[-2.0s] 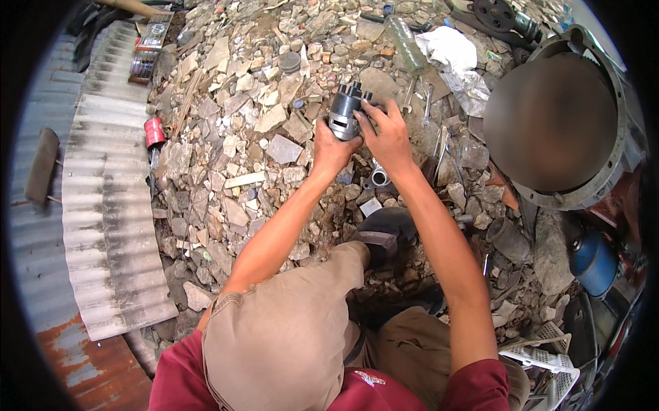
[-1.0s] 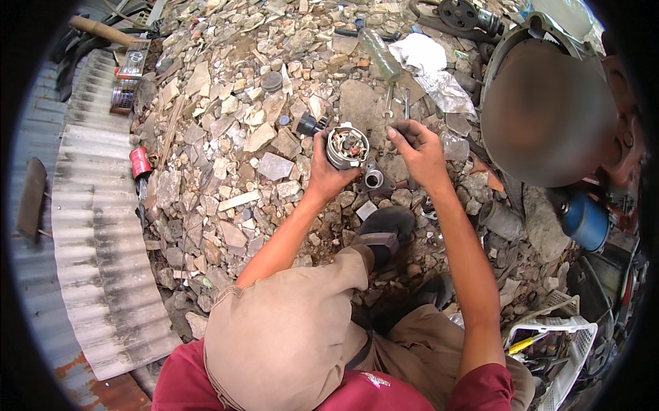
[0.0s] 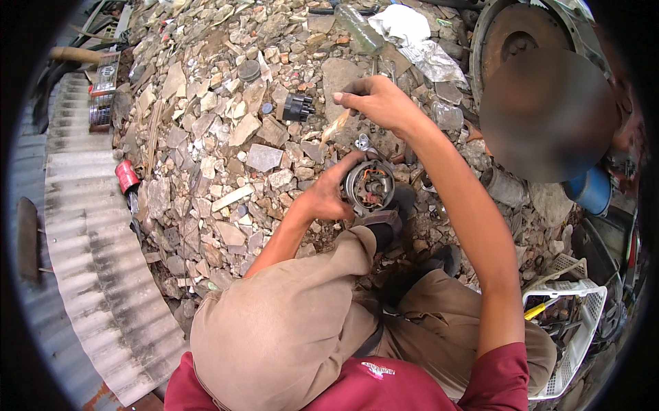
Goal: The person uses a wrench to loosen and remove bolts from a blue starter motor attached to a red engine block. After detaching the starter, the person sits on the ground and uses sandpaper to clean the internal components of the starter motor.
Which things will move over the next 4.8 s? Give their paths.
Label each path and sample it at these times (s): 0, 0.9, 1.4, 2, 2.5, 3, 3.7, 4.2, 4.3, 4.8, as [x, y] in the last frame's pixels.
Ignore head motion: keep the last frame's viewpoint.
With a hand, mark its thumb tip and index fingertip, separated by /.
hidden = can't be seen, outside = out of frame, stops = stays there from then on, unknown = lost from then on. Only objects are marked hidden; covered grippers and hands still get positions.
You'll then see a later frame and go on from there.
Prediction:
silver metal distributor housing: [370, 186] [348, 177] [339, 156] [323, 146] [339, 150] [343, 152] [328, 147] [327, 147] [330, 149] [348, 167]
left hand: [365, 212]/[372, 159] [355, 217]/[345, 143] [364, 185]/[338, 135] [352, 159]/[309, 131] [369, 168]/[327, 128] [369, 169]/[331, 133] [355, 159]/[303, 126] [354, 166]/[298, 124] [356, 170]/[300, 126] [366, 188]/[338, 143]
right hand: [337, 96]/[343, 102] [372, 181]/[365, 155] [367, 179]/[362, 158] [360, 184]/[357, 164] [375, 144]/[377, 134] [376, 147]/[378, 139] [375, 149]/[378, 140] [368, 165]/[375, 150] [374, 159]/[381, 145] [364, 158]/[378, 152]

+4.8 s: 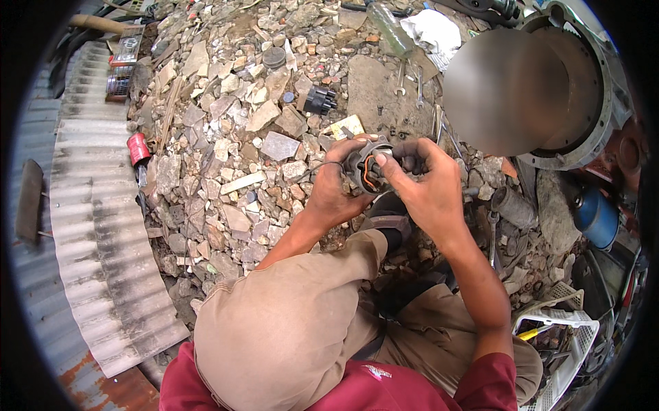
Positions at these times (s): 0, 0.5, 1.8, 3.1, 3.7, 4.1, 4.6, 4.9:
silver metal distributor housing: [369, 166] [346, 147] [320, 149] outside [302, 114] [346, 167] [389, 197] [376, 192]
rolled brown sandpaper: hidden hidden [435, 122] [577, 139] hidden [629, 127] [403, 234] [412, 219]
left hand: [383, 190]/[362, 141] [341, 163]/[343, 126] [288, 135]/[316, 139] unknown
right hand: [386, 160]/[400, 156] [429, 127]/[423, 136] [429, 132]/[431, 123] [562, 144]/[563, 112] unknown

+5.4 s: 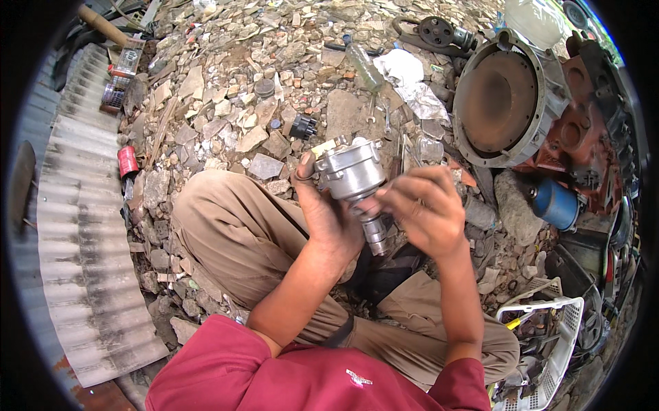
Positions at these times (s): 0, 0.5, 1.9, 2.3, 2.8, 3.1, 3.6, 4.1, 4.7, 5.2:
silver metal distributor housing: [355, 180] [354, 179] [372, 191] [366, 182] [373, 190] [373, 194] [377, 197] [374, 195] [369, 189] [369, 190]
rolled brown sandpaper: [370, 206] [360, 207] [394, 181] [423, 152] [406, 173] [401, 174] [388, 180] [392, 176] [442, 143] [405, 169]
left hand: [294, 158]/[359, 148] [302, 157]/[352, 149] [334, 162]/[380, 162] [315, 159]/[376, 155] [322, 162]/[378, 160] [322, 163]/[380, 162] [335, 160]/[385, 166] [325, 164]/[385, 164] [317, 159]/[378, 160] [314, 161]/[379, 161]
right hand: [396, 204]/[390, 189] [386, 209]/[383, 193] [404, 189]/[409, 176] [427, 169]/[436, 155] [417, 175]/[422, 162] [408, 180]/[412, 166] [411, 178]/[413, 169] [404, 188]/[403, 176] [447, 156]/[451, 141] [416, 179]/[419, 156]

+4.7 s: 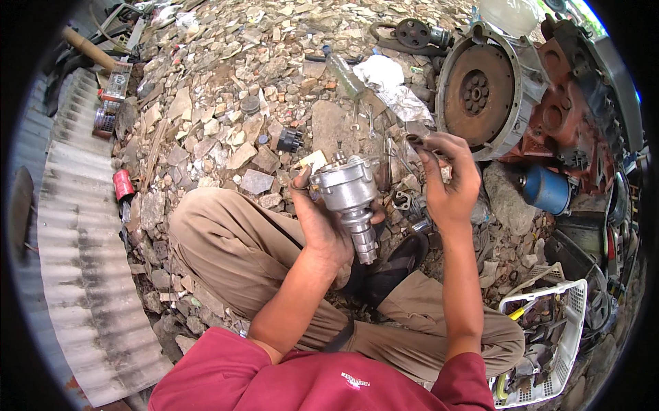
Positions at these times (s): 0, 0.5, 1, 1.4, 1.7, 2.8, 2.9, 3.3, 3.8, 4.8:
silver metal distributor housing: [350, 194] [350, 195] [353, 191] [355, 186] [354, 185] [357, 182] [362, 184] [362, 188] [352, 182] [350, 190]
rolled brown sandpaper: [416, 142] [380, 171] [377, 175] [406, 153] [414, 156] [416, 162] [419, 170] [424, 165] [417, 149] [403, 157]
left hand: [297, 171]/[356, 166] [294, 173]/[357, 167] [301, 171]/[355, 162] [307, 164]/[355, 159] [311, 165]/[349, 153] [322, 160]/[353, 152] [328, 160]/[349, 154] [329, 163]/[363, 162] [318, 159]/[354, 154] [294, 161]/[351, 153]
right hand: [422, 154]/[424, 139] [392, 180]/[392, 158] [376, 184]/[375, 170] [406, 151]/[410, 142] [415, 144]/[413, 139] [399, 166]/[402, 148] [396, 166]/[401, 148] [399, 161]/[401, 155] [408, 158]/[411, 134] [399, 164]/[404, 144]

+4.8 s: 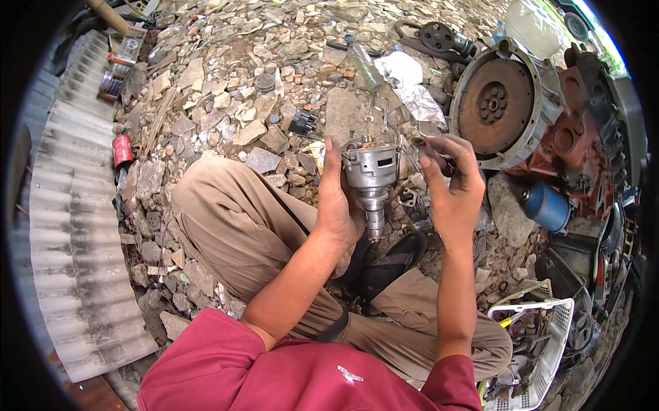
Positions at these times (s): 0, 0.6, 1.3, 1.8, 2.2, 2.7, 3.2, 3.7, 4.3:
silver metal distributor housing: [372, 178] [373, 180] [373, 167] [378, 162] [377, 160] [381, 165] [389, 171] [392, 170] [395, 172]
rolled brown sandpaper: [429, 153] [390, 165] [420, 162] [404, 184] [445, 159] [422, 183] [403, 202] [426, 191] [417, 192]
left hand: [321, 140]/[375, 141] [354, 158]/[364, 139] [373, 174]/[366, 138] [387, 188]/[368, 130] [382, 188]/[365, 129] [382, 198]/[372, 132] [386, 200]/[387, 140] [394, 197]/[385, 139] [404, 200]/[385, 138]
right hand: [424, 159]/[432, 141] [408, 174]/[400, 158] [428, 176]/[428, 157] [422, 188]/[415, 175] [448, 170]/[450, 154] [429, 193]/[430, 176] [425, 208]/[420, 191] [430, 204]/[431, 183] [429, 204]/[428, 186]

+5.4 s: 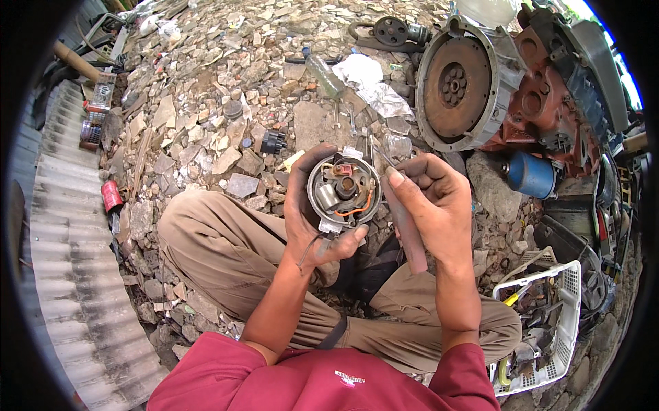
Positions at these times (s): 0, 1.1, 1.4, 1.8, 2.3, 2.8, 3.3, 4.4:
silver metal distributor housing: [345, 191] [348, 193] [354, 197] [360, 203] [358, 202] [344, 183] [354, 186] [355, 183]
rolled brown sandpaper: [406, 224] [408, 222] [406, 223] [409, 221] [409, 220] [391, 231] [398, 216] [397, 212]
left hand: [368, 231]/[330, 148] [374, 232]/[332, 151] [379, 242]/[338, 155] [382, 243]/[343, 156] [378, 240]/[350, 156] [374, 217]/[333, 148] [384, 219]/[335, 148] [379, 217]/[318, 147]
right hand: [395, 176]/[395, 178] [404, 173]/[404, 172] [400, 174]/[402, 173] [401, 175]/[404, 174] [402, 171]/[403, 172] [393, 178]/[396, 178] [400, 168]/[405, 176] [402, 164]/[407, 170]

